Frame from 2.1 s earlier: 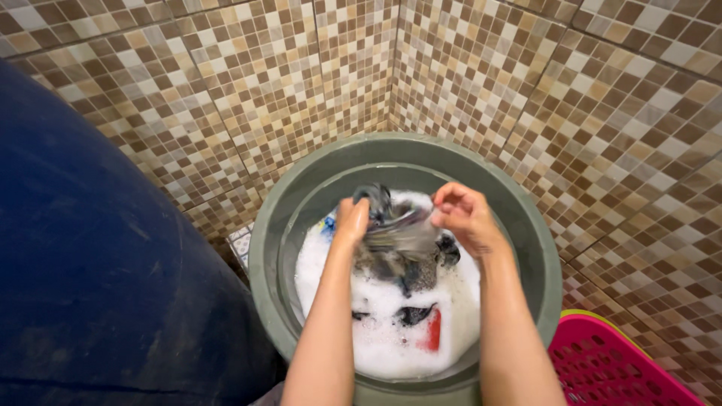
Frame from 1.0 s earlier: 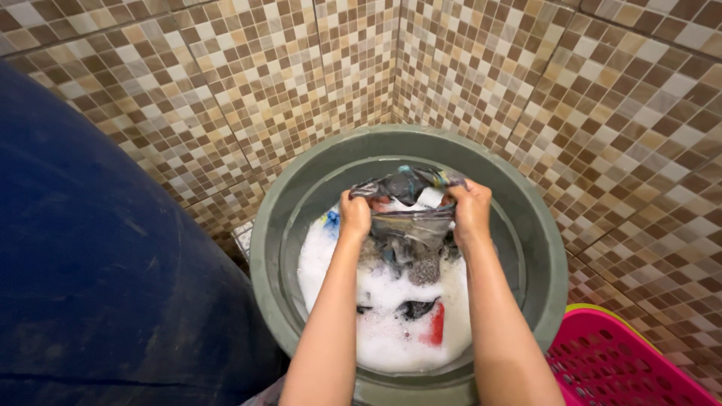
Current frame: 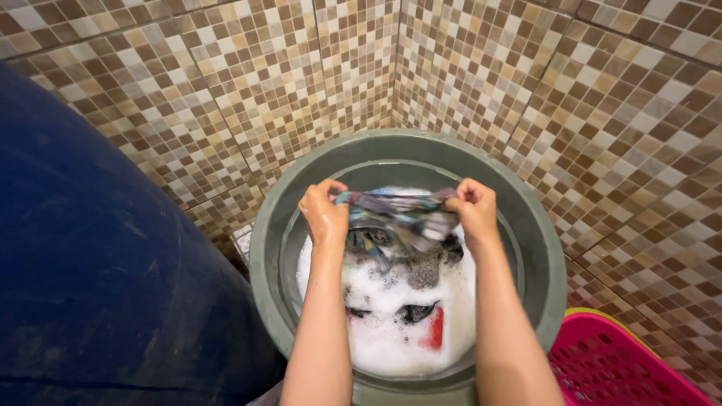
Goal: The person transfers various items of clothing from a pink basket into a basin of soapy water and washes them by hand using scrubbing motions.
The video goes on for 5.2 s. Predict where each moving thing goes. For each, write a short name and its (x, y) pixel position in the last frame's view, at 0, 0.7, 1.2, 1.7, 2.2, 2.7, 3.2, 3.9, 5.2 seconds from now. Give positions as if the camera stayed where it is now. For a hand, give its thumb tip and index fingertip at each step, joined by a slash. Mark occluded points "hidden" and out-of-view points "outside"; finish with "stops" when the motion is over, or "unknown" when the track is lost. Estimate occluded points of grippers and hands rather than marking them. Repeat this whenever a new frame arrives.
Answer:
patterned underwear with black FASHION waistband: (397, 221) (412, 233) (401, 222) (409, 243) (419, 234) (405, 232) (413, 230) (416, 230) (382, 214)
left hand: (347, 202)/(343, 183) (415, 236)/(415, 204) (355, 200)/(364, 175) (409, 234)/(398, 214) (418, 218)/(405, 212) (392, 205)/(389, 202) (400, 222)/(404, 195) (415, 233)/(411, 226) (369, 192)/(376, 176)
right hand: (455, 200)/(464, 202) (431, 204)/(438, 202) (441, 209)/(445, 201) (428, 216)/(422, 189) (444, 194)/(440, 180) (427, 206)/(429, 185) (434, 203)/(444, 201) (441, 212)/(445, 196) (386, 240)/(381, 228)

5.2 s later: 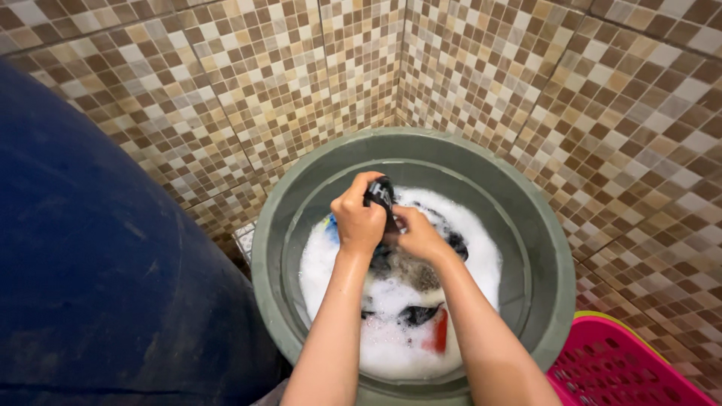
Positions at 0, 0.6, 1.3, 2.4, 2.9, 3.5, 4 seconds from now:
patterned underwear with black FASHION waistband: (382, 214) (417, 213) (408, 222) (412, 229) (400, 236) (392, 254) hidden
left hand: (370, 192)/(377, 176) (330, 195)/(333, 171) (343, 212)/(332, 187) (339, 211)/(337, 195) (381, 242)/(376, 237) (397, 273)/(384, 231) (395, 266)/(386, 252)
right hand: (386, 241)/(382, 228) (522, 198)/(528, 200) (491, 200)/(496, 207) (519, 209)/(520, 198) (440, 223)/(424, 206) (400, 250)/(397, 229) (408, 230)/(411, 225)

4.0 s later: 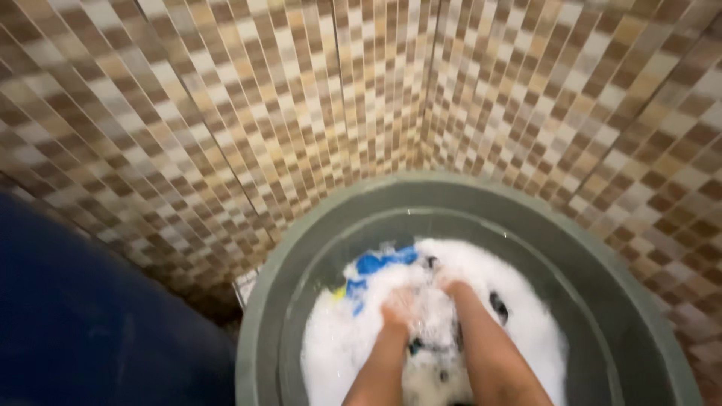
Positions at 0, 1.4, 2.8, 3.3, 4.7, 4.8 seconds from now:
patterned underwear with black FASHION waistband: hidden (428, 305) (445, 351) (440, 316) (419, 321) (401, 325)
left hand: (416, 319)/(405, 301) (405, 263)/(418, 259) (438, 271)/(450, 285) (380, 256)/(398, 244) (409, 264)/(423, 267) (402, 260)/(416, 264)
right hand: (429, 276)/(432, 268) (441, 283)/(433, 269) (464, 262)/(466, 275) (461, 267)/(454, 245) (403, 348)/(406, 345) (393, 368)/(400, 366)

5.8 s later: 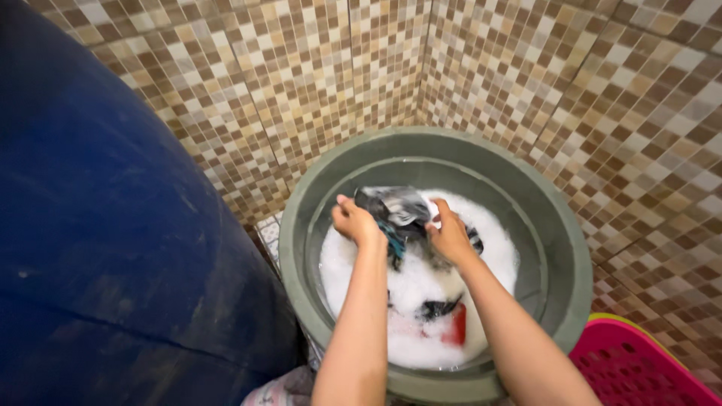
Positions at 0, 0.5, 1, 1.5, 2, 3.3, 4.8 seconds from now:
patterned underwear with black FASHION waistband: (397, 219) (377, 228) (363, 236) (363, 236) (363, 236) hidden hidden
black garment: (439, 308) (422, 312) (447, 229) (406, 229) (410, 232) hidden (352, 214)
dark gray underwear: hidden hidden hidden hidden (464, 284) (405, 220) (396, 265)
left hand: (341, 197)/(353, 203) (379, 204)/(373, 195) (434, 265)/(405, 226) (385, 222)/(379, 219) (415, 247)/(405, 237) (372, 176)/(368, 165) (405, 261)/(387, 248)
right hand: (428, 224)/(431, 204) (414, 290)/(412, 287) (475, 202)/(475, 181) (461, 290)/(464, 290) (450, 268)/(453, 272) (441, 224)/(430, 197) (422, 263)/(408, 234)

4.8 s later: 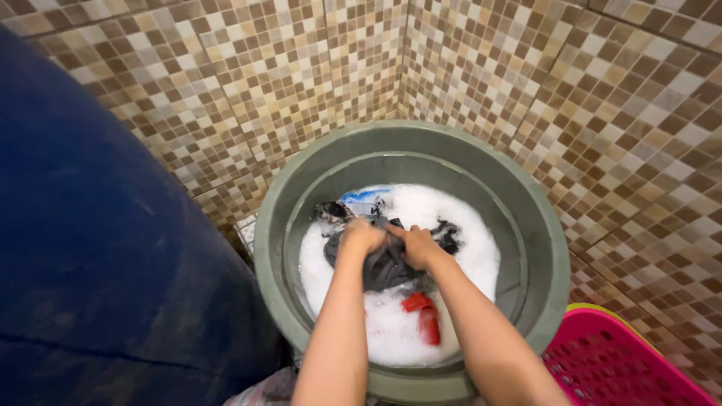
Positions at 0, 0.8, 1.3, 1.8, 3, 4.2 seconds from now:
dark gray underwear: (380, 259) (385, 224) (396, 223) (402, 234) (396, 234) (400, 217)
left hand: (388, 255)/(370, 242) (337, 161)/(338, 163) (374, 171)/(385, 167) (408, 185)/(407, 169) (344, 193)/(349, 174) (341, 182)/(319, 163)
right hand: (406, 256)/(392, 227) (422, 210)/(423, 200) (435, 187)/(427, 179) (419, 209)/(408, 168) (456, 190)/(450, 178) (503, 168)/(507, 165)

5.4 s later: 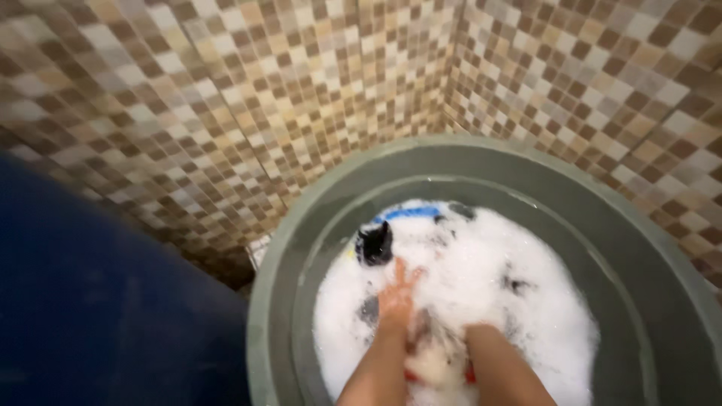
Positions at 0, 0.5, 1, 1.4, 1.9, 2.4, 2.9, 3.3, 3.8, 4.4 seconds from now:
dark gray underwear: (422, 327) (432, 285) (446, 229) (438, 233) (429, 270) (438, 275) (441, 275) (429, 285) (440, 271) (434, 298)
left hand: (426, 324)/(415, 271) (434, 318)/(410, 288) (441, 257)/(426, 266) (384, 236)/(442, 253) (428, 235)/(415, 204) (432, 230)/(438, 229) (438, 232)/(438, 224) (428, 228)/(440, 227) (424, 234)/(429, 230) (418, 228)/(428, 230)
right hand: (443, 306)/(435, 277) (451, 289)/(451, 278) (498, 198)/(479, 200) (526, 206)/(479, 199) (429, 269)/(442, 225) (448, 243)/(456, 245) (468, 268)/(474, 211) (399, 299)/(420, 269) (452, 261)/(463, 236) (405, 303)/(422, 268)

